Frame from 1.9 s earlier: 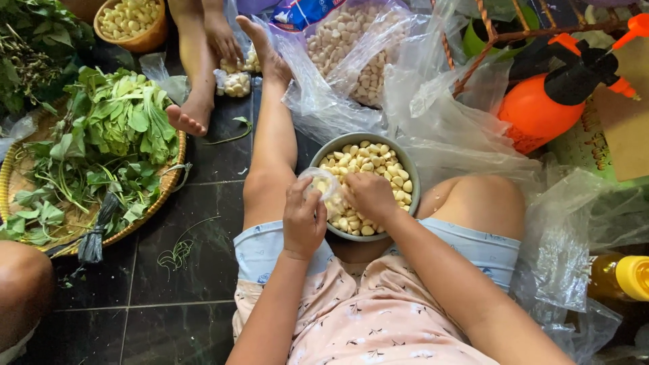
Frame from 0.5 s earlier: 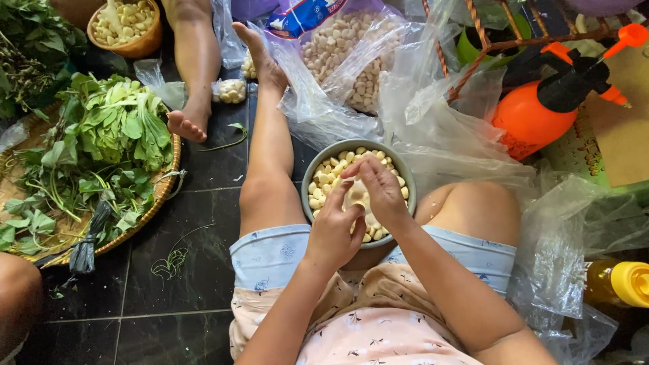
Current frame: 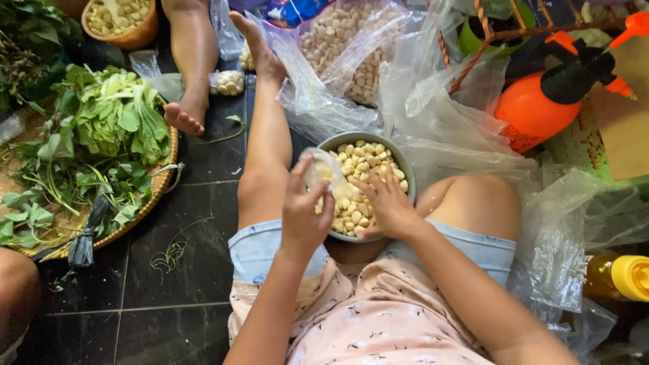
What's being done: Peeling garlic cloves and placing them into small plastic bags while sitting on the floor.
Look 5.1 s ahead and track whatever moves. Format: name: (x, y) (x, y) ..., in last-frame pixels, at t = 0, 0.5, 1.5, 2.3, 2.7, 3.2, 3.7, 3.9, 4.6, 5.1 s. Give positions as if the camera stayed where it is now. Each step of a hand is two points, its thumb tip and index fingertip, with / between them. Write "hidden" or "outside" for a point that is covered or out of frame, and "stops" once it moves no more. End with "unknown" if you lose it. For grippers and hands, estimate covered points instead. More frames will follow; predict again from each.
small clear plastic bag of garlic: (324, 174) (321, 185) (330, 190) (362, 194) (364, 196) (342, 195) (341, 173) (338, 178) (343, 191) (355, 194)
left hand: (327, 193)/(331, 187) (325, 202)/(328, 197) (336, 208)/(339, 204) (365, 207)/(369, 206) (366, 211)/(370, 209) (357, 210)/(362, 205) (342, 187)/(348, 183) (339, 190)/(344, 188) (349, 210)/(355, 206) (359, 214)/(363, 210)
right hand: (361, 235)/(356, 177) (349, 213)/(347, 185) (372, 162)/(366, 172) (377, 134)/(371, 150) (375, 140)/(370, 152) (347, 176)/(326, 176) (369, 194)/(382, 168) (365, 194)/(377, 172) (395, 156)/(392, 165) (382, 153)/(383, 163)

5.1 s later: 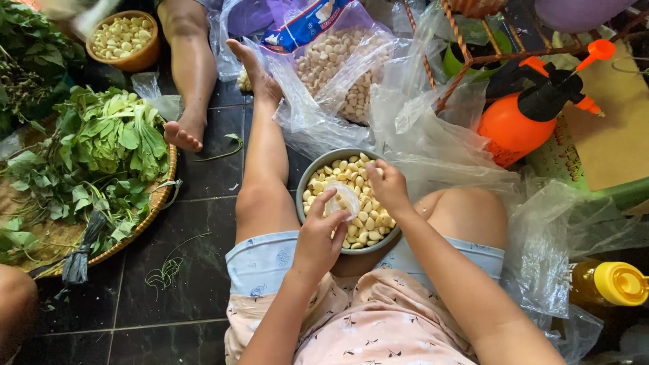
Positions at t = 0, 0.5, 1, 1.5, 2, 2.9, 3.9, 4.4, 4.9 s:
small clear plastic bag of garlic: (342, 202) (344, 205) (345, 203) (339, 199) (329, 197) (327, 296) (347, 311) (353, 316) (363, 319)
left hand: (346, 221)/(350, 217) (352, 219)/(357, 217) (352, 216)/(358, 216) (349, 218)/(354, 215) (356, 222)/(333, 189) (337, 306)/(323, 283) (335, 300)/(340, 280) (345, 309)/(347, 300) (344, 322)/(357, 306)
right hand: (367, 164)/(369, 173) (362, 143)/(351, 165) (356, 148)/(349, 168) (348, 171)/(329, 180) (326, 206)/(338, 204) (369, 311)/(372, 308) (349, 300)/(352, 298) (350, 302)/(354, 295) (358, 299)/(357, 299)

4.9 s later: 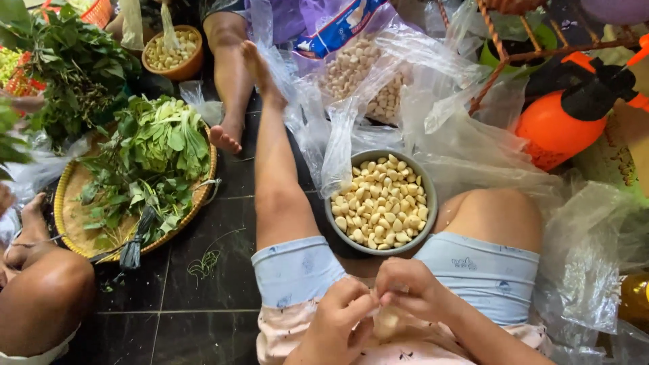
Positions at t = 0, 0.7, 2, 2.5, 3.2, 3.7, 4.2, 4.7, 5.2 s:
small clear plastic bag of garlic: (385, 320) (364, 286) (399, 188) (343, 199) (356, 217) (280, 226) (231, 255) (248, 236) (248, 236)
bundle of clear plastic bags: (588, 251) (588, 251) (588, 251) (588, 251) (588, 251) (588, 251) (614, 240) (510, 150) (414, 103)
left hand: (366, 322)/(380, 307) (358, 290)/(357, 279) (390, 184)/(395, 165) (338, 206)/(334, 203) (353, 225)/(352, 220) (246, 228)/(244, 230) (223, 250)/(208, 254) (245, 79)/(240, 64) (251, 254)/(237, 242)
right hand: (380, 300)/(380, 300) (362, 270)/(360, 269) (402, 192)/(395, 183) (345, 203)/(347, 201) (352, 220)/(356, 220) (477, 247)/(516, 192) (548, 240)/(559, 240) (566, 179)/(575, 151) (450, 111)/(450, 95)

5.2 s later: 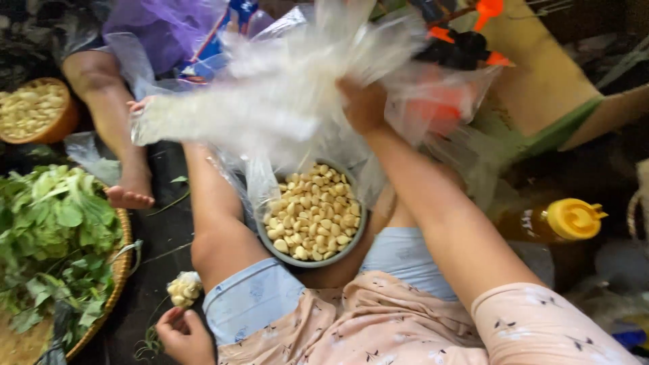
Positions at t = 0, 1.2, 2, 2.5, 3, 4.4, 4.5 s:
small clear plastic bag: hidden (166, 181) (104, 214) (243, 240) (281, 273) (275, 263) (275, 262)
bundle of clear plastic bags: (304, 101) (315, 107) (323, 116) (325, 132) stops
left hand: (187, 306)/(168, 299) (178, 209)/(141, 188) (161, 229)/(155, 219) (205, 252)/(207, 244) (304, 288)/(293, 279) (266, 272)/(267, 260) (267, 272)/(268, 258)
right hand: (349, 97)/(343, 81) (357, 96)/(359, 71) (330, 122)/(332, 109) (332, 217)/(334, 200) (309, 279)/(300, 273) (291, 236)/(286, 217) (289, 210)/(278, 182)

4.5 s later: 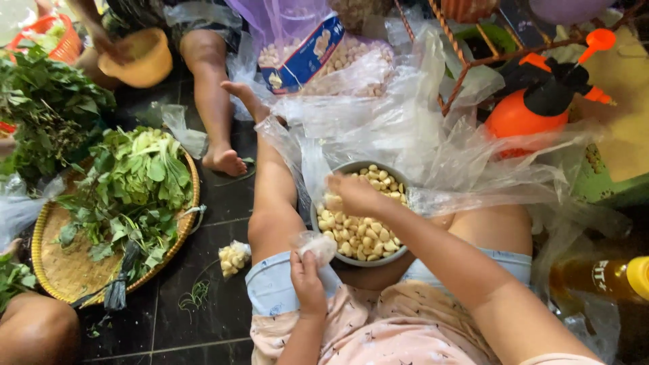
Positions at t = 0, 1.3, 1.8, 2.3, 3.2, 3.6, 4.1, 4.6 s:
small clear plastic bag: (315, 247) (331, 249) (330, 244) (344, 260) (304, 230) (312, 235) (292, 242) (300, 239)
left hand: (307, 254)/(310, 242) (338, 262)/(331, 246) (348, 264)/(341, 246) (339, 268)/(350, 256) (309, 258)/(308, 246) (315, 261)/(315, 249) (304, 263)/(297, 249) (304, 261)/(301, 249)
right hand: (337, 203)/(331, 175) (342, 259)/(342, 248) (350, 252)/(348, 252) (365, 266)/(349, 259) (346, 265)/(352, 249) (335, 264)/(343, 240) (320, 243)/(322, 213) (332, 223)/(338, 198)

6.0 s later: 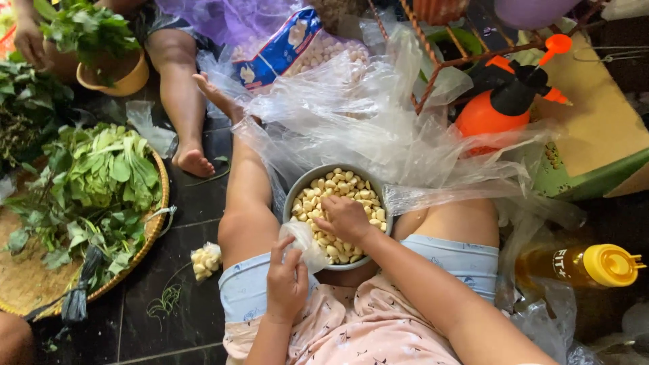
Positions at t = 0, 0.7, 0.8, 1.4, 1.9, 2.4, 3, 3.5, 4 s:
small clear plastic bag: (303, 244) (305, 245) (305, 244) (322, 231) (326, 232) (328, 237) (326, 237) (322, 236) (329, 240)
handful of peeled garlic cloves: (333, 215) (348, 199) (357, 209) (342, 204) (344, 206) (335, 215) (326, 221) (332, 226) hidden
left hand: (301, 264)/(305, 254) (303, 265)/(303, 247) (304, 265)/(305, 250) (325, 244)/(326, 244) (330, 250)/(333, 250) stops
right hand: (316, 217)/(327, 209) (345, 184)/(339, 188) (354, 184)/(347, 189) (342, 204)/(337, 197) (328, 212)/(327, 200) (328, 203)/(323, 201) (328, 200)/(324, 206) (326, 203)/(324, 215) (335, 198)/(331, 204)

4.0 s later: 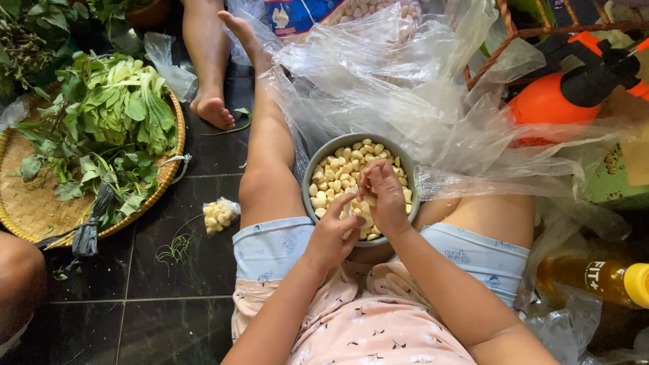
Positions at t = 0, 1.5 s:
small clear plastic bag: (359, 211) (351, 190)
left hand: (359, 226)/(363, 225) (360, 205)/(355, 184)
right hand: (374, 168)/(367, 173) (369, 203)/(376, 206)

